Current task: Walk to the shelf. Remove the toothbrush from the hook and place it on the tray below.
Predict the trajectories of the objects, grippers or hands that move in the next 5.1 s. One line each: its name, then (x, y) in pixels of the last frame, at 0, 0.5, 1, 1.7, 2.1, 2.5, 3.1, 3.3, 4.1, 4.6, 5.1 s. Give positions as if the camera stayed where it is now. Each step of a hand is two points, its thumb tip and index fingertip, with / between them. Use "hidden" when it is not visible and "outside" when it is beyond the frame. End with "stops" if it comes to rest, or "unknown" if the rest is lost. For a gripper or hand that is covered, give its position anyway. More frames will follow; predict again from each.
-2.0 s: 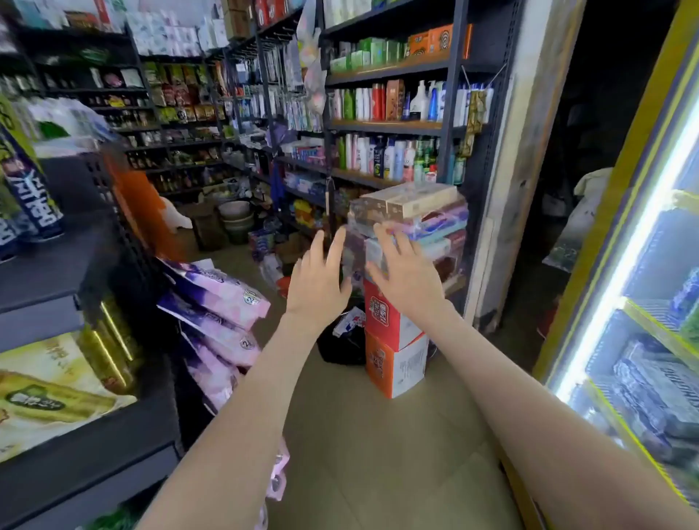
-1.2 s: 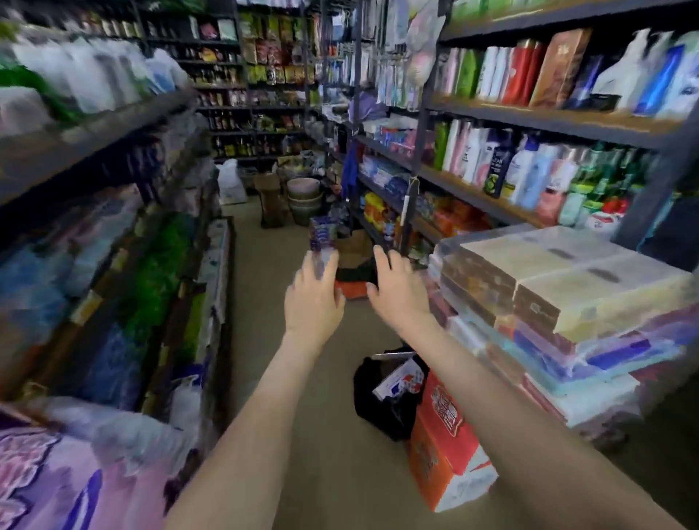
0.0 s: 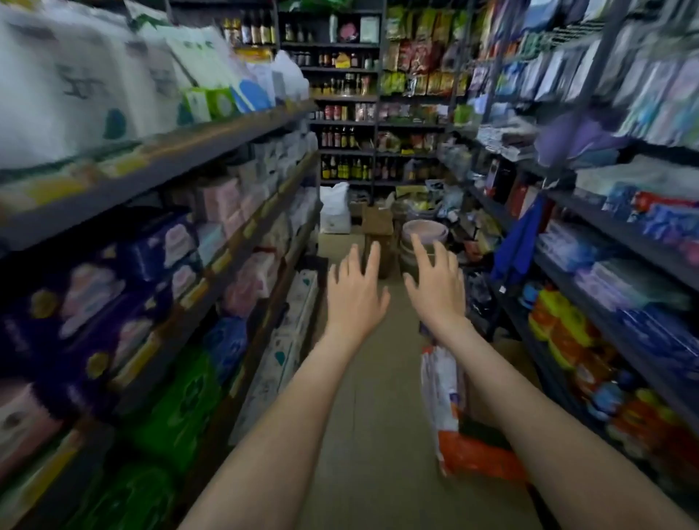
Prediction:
white toothbrush in clear case with green label: hidden hidden (641, 98) (641, 98) (641, 98) (641, 89) (613, 83) (616, 102) (629, 157) (615, 153) (615, 153)
left hand: (384, 305)/(369, 258) (430, 186)/(428, 161) (495, 160)/(503, 138) (571, 112)/(581, 89) (587, 109)/(595, 87) (596, 85)/(599, 70) (590, 92)/(598, 76) (592, 113)/(604, 96) (598, 142)/(609, 140) (590, 86)/(595, 68) (591, 87)/(596, 69)
right hand: (409, 273)/(420, 234) (443, 179)/(459, 157) (522, 149)/(544, 130) (594, 121)/(618, 103) (616, 121)/(641, 103) (623, 104)/(648, 96) (603, 103)/(626, 86) (613, 119)/(636, 102) (649, 161)/(667, 158) (615, 114)/(634, 87) (635, 110)/(660, 85)

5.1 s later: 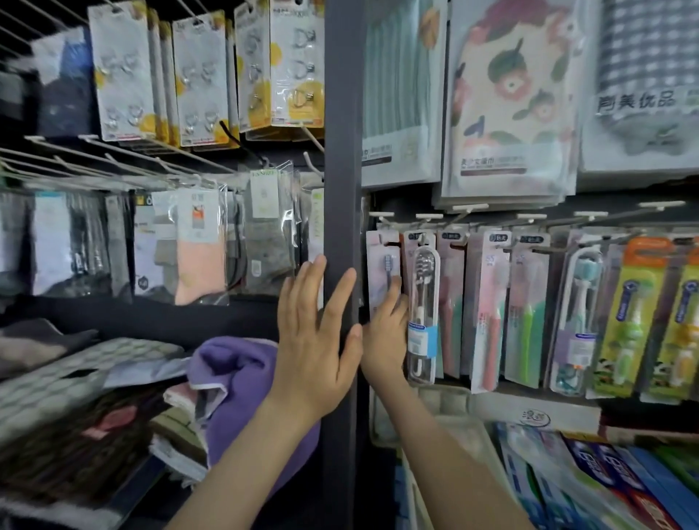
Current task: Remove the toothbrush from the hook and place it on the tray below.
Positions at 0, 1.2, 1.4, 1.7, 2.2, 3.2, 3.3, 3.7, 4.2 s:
blue toothbrush in pale card pack: (384, 282) (453, 398) (491, 433) (539, 478) (556, 487) (590, 507) stops
black toothbrush in white-backed case with blue label: (423, 314) (486, 507) (478, 484) (455, 479) stops
green toothbrush in pink card pack: hidden (424, 301) (424, 301) (424, 301) (424, 301) (407, 279) (406, 281) (433, 311) (490, 433)
left hand: (353, 314)/(345, 264) (467, 494)/(459, 444) (485, 512)/(468, 492) (473, 494)/(448, 472) (414, 375)/(411, 336) (383, 334)/(381, 301) (382, 336)/(381, 303) (379, 333)/(379, 297) (377, 379)/(387, 338)
right hand: (374, 320)/(400, 277) (470, 456)/(473, 386) (510, 489)/(505, 410) (568, 520)/(536, 456) (495, 410)/(491, 376) (390, 305)/(427, 277) (392, 311)/(427, 276) (446, 353)/(452, 295) (500, 462)/(493, 415)

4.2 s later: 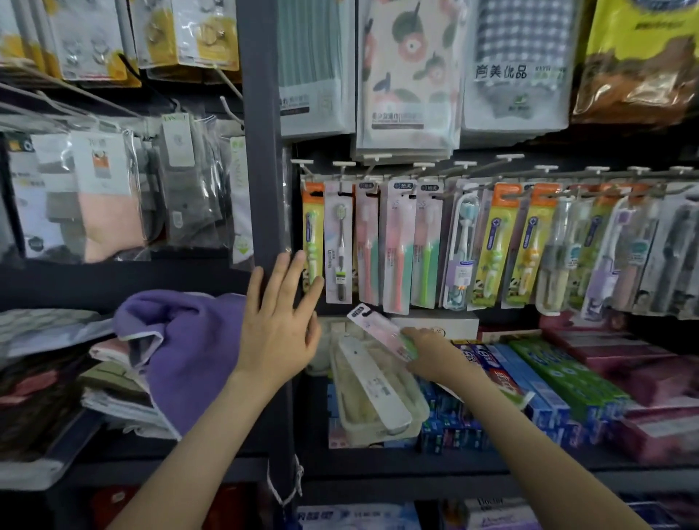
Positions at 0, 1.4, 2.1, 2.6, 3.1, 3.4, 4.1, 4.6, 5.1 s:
green toothbrush in pink card pack: (399, 342) hidden (428, 383) stops
gray toothbrush in white card pack: (340, 246) (329, 217) (348, 227) (424, 338) (469, 354) (517, 369) stops
green children's toothbrush in yellow pack: (496, 246) (496, 246) (496, 246) (496, 246) (496, 246) (496, 246) (484, 236) (395, 259) (318, 230)
left hand: (306, 305)/(313, 272) (296, 237)/(297, 204) (308, 270)/(307, 226) (384, 369)/(386, 342) (438, 338)/(437, 307) (404, 316)/(401, 286) (446, 287)/(447, 252) (317, 262)/(317, 231) (293, 255)/(298, 221)
right hand: (406, 362)/(402, 331) (316, 249)/(351, 217) (356, 274)/(362, 219) (439, 362)/(425, 322) (468, 338)/(459, 324) (469, 300)/(469, 274) (491, 261)/(493, 243) (408, 282)/(403, 250) (323, 242)/(332, 223)

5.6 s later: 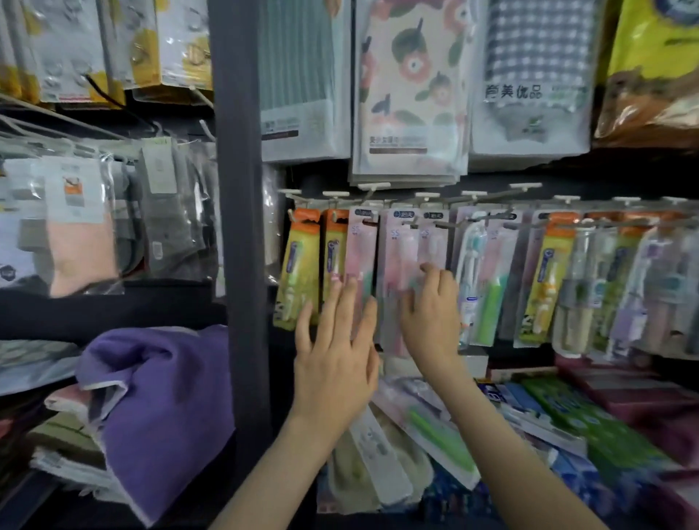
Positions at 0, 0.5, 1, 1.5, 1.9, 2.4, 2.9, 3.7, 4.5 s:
orange children's toothbrush in yellow pack: (548, 278) (554, 261) (559, 278) (341, 274) (338, 263) (334, 271) stops
pink toothbrush in pink card pack: (362, 257) (362, 257) (362, 257) (362, 257) (362, 257) (362, 257) (357, 263) (363, 270) (365, 301)
left hand: (367, 340)/(364, 294) (450, 345)/(455, 293) (453, 336)/(450, 291) (284, 292)/(289, 245) (288, 292)/(288, 255) (295, 297)/(295, 268) (295, 301)/(293, 275) (299, 312)/(300, 280) (297, 322)/(298, 291)
right hand: (413, 292)/(421, 270) (533, 286)/(574, 270) (546, 308)/(572, 279) (355, 305)/(360, 266) (327, 279)/(352, 267) (383, 301)/(384, 273) (345, 291)/(374, 260) (366, 289)/(375, 274) (370, 313)/(362, 296)

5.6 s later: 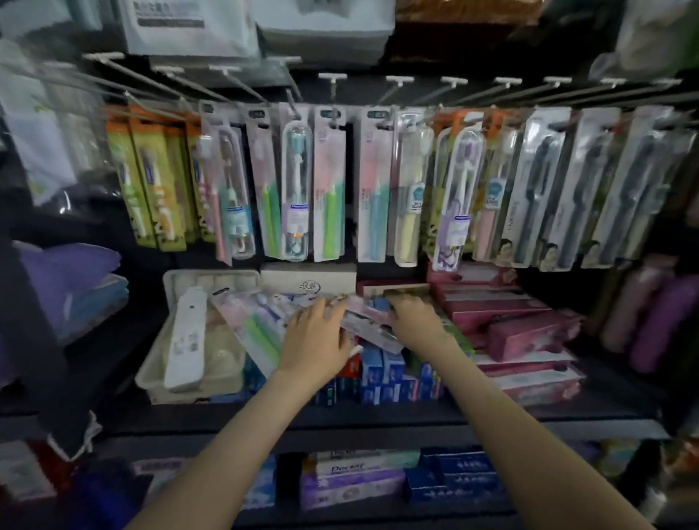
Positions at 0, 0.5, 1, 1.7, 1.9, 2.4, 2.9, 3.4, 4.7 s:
pink toothbrush in pink card pack: (371, 318) (403, 326) (403, 326) (403, 326) hidden hidden hidden hidden hidden
purple toothbrush in clear case: (458, 200) (457, 189) (495, 177) (404, 309) (401, 317) (432, 328) stops
green children's toothbrush in yellow pack: (439, 186) (439, 186) (439, 186) (439, 186) (439, 186) (439, 186) (456, 172) (476, 173) (124, 188)
left hand: (346, 324)/(348, 288) (406, 268)/(404, 234) (435, 247)/(432, 200) (354, 322)/(357, 289) (366, 321)/(369, 287) (451, 244)/(447, 209) (467, 203)/(436, 174) (488, 203)/(456, 163) (31, 225)/(33, 194)
right hand: (394, 311)/(389, 301) (438, 218)/(481, 193) (466, 199)/(492, 198) (426, 332)/(432, 308) (419, 334)/(422, 311) (495, 208)/(515, 193) (488, 203)/(505, 179) (497, 178)/(494, 164) (114, 216)/(145, 200)

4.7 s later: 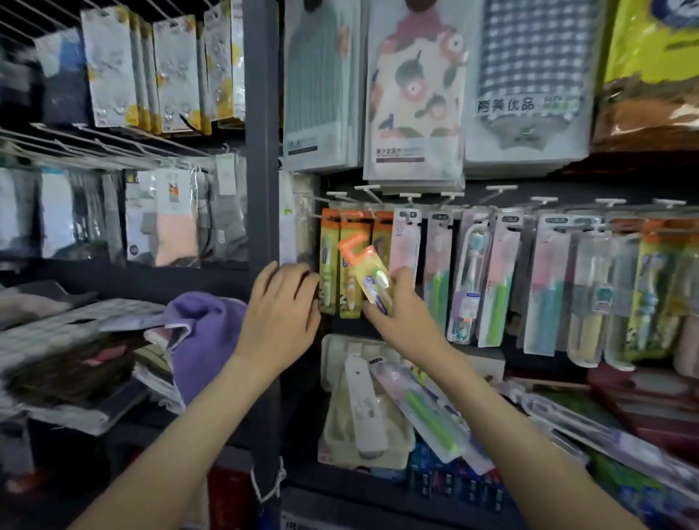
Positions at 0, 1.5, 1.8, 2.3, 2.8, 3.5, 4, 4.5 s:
green children's toothbrush in yellow pack: (371, 279) (381, 260) (381, 260) (381, 260) (381, 260) (381, 260) (381, 260) hidden
blue children's toothbrush in yellow pack: (650, 293) (650, 293) (650, 293) (642, 271) (663, 277) (504, 300) (367, 265) (375, 268)
left hand: (309, 301)/(310, 278) (412, 293)/(407, 277) (592, 324)/(597, 294) (639, 328)/(626, 273) (680, 302)/(627, 259) (505, 326)/(480, 268) (309, 288)/(314, 268) (309, 287)/(310, 274)
right hand: (362, 299)/(383, 288) (514, 289)/(518, 274) (687, 308)/outside (687, 300)/outside outside (492, 294)/(490, 275) (379, 265)/(382, 233) (385, 266)/(390, 260)

